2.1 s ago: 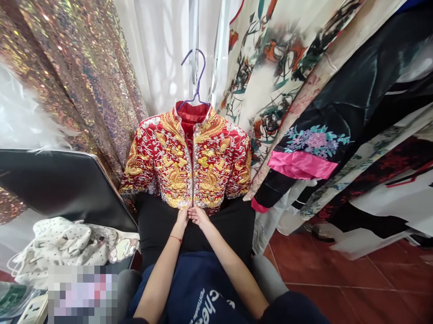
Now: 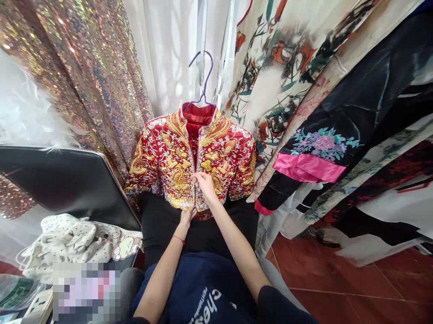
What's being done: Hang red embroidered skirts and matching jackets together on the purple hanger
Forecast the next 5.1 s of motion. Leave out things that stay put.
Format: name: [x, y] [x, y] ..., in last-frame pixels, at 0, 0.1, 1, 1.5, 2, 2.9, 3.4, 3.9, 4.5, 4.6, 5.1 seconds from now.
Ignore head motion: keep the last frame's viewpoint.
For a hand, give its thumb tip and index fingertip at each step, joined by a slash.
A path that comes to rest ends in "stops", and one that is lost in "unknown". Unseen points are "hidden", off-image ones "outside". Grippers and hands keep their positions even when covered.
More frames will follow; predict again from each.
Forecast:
red and gold embroidered jacket: [195, 163] [195, 162] [196, 158] [194, 153] [194, 150] stops
left hand: [193, 202]/[194, 202] [193, 201]/[195, 203] [192, 178]/[195, 182] [198, 179]/[198, 184] [190, 153]/[192, 150] [167, 117]/[166, 122] [162, 115]/[156, 126] [166, 120]/[154, 132] [165, 124]/[157, 137] [164, 125]/[157, 137] [167, 126]/[163, 128]
right hand: [194, 176]/[191, 179] [195, 173]/[191, 176] [191, 169]/[192, 177] [195, 140]/[192, 145] [195, 135]/[193, 143] [238, 125]/[236, 130] [233, 122]/[234, 130] [233, 124]/[238, 121] [194, 137]/[196, 144] [194, 138]/[195, 144] [197, 135]/[196, 148]

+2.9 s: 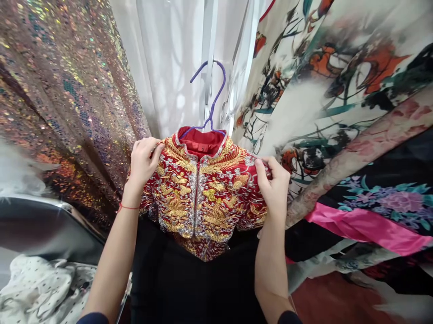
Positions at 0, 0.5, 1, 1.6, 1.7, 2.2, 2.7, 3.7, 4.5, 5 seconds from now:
red and gold embroidered jacket: [199, 191] [196, 185] [197, 190] [196, 189] [196, 189] [197, 189] [199, 186] [204, 183] [205, 188] [212, 184]
left hand: [161, 146]/[161, 150] [155, 141]/[147, 154] [159, 150]/[142, 167] [157, 157]/[146, 173] [156, 157]/[146, 172] [159, 159]/[155, 159] [200, 182]/[194, 190] [192, 222]/[190, 229] [193, 201]/[184, 208] [128, 180]/[132, 176]
right hand: [259, 161]/[254, 165] [250, 153]/[249, 161] [250, 156]/[256, 150] [196, 172]/[199, 180] [195, 174]/[198, 181] [200, 173]/[198, 189] [200, 191]/[198, 203] [192, 227]/[191, 234] [230, 154]/[235, 148] [218, 149]/[225, 156]

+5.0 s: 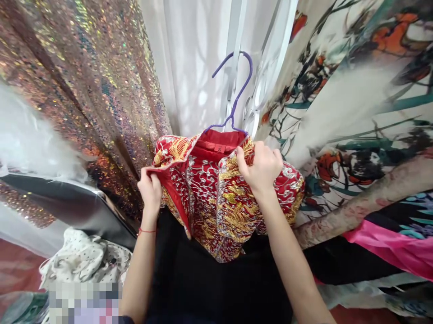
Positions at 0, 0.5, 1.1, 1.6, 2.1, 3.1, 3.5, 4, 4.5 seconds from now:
red and gold embroidered jacket: [230, 184] [239, 194] [267, 232] outside outside outside outside hidden outside
red embroidered skirt: [203, 198] [203, 198] [203, 198] [218, 198] [207, 246] stops
left hand: [150, 174]/[154, 170] [164, 154]/[152, 143] [247, 178]/[246, 154] [233, 184]/[226, 162] outside/[223, 276] [186, 309]/[189, 307] [166, 275]/[172, 255] outside/[3, 274] unknown
right hand: [239, 148]/[246, 155] [244, 153]/[249, 155] [284, 172]/[289, 187] unknown

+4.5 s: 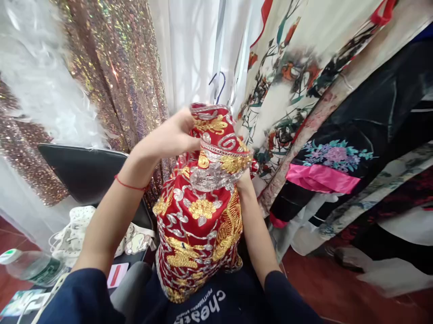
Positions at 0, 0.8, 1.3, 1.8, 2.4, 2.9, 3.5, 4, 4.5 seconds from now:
red and gold embroidered jacket: [202, 207] [205, 175] [126, 145] [94, 168] [108, 169] [103, 169] [98, 170] [92, 169] [161, 153]
left hand: [220, 146]/[220, 142] [188, 163]/[192, 156] [102, 114]/[88, 117] [57, 162]/[65, 153] [91, 158]/[91, 141] [92, 167]/[89, 150] [68, 227]/[103, 206] [81, 178]/[89, 171] [149, 156]/[147, 155]
right hand: [222, 159]/[216, 152] [226, 135]/[230, 120] [140, 140]/[128, 106] [117, 169]/[95, 158] [120, 188]/[102, 177] [116, 183]/[107, 180] [107, 174]/[94, 172] [111, 165]/[101, 159] [170, 125]/[168, 128]

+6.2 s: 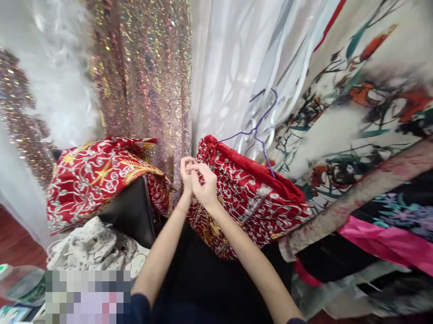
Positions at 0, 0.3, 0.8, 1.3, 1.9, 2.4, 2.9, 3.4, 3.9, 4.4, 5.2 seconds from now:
red embroidered skirt: [237, 202] [240, 200] [238, 201] [246, 201] [243, 192] [239, 197] [242, 190] [241, 190] [241, 191] [239, 186] [240, 192]
right hand: [191, 174]/[184, 175] [218, 171]/[216, 170] [223, 175]/[218, 178] [310, 211]/[298, 215] [218, 172]/[220, 177] [264, 196]/[258, 199] [219, 170]/[220, 173] [217, 170]/[218, 179] [210, 188]/[211, 200] [253, 187]/[251, 188] [298, 180]/[304, 177]

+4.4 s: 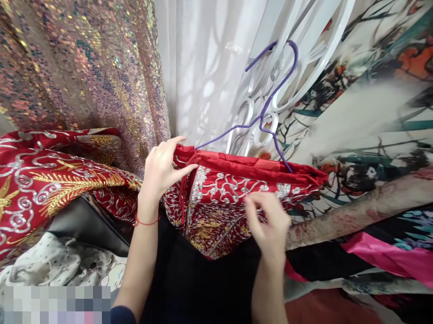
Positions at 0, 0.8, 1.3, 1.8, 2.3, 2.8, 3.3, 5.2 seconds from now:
red embroidered skirt: [227, 202] [230, 202] [235, 209] [232, 223] [245, 246] [257, 283] [236, 276] [109, 209]
left hand: [195, 163]/[185, 140] [166, 151]/[164, 159] [162, 147]/[158, 154] unknown
right hand: [245, 202]/[242, 202] [299, 185]/[307, 181] [316, 196]/[317, 194] [318, 213]/[315, 209] [315, 234]/[328, 238] [333, 304]/[318, 290] [318, 275]/[307, 271] [161, 170]/[157, 149]

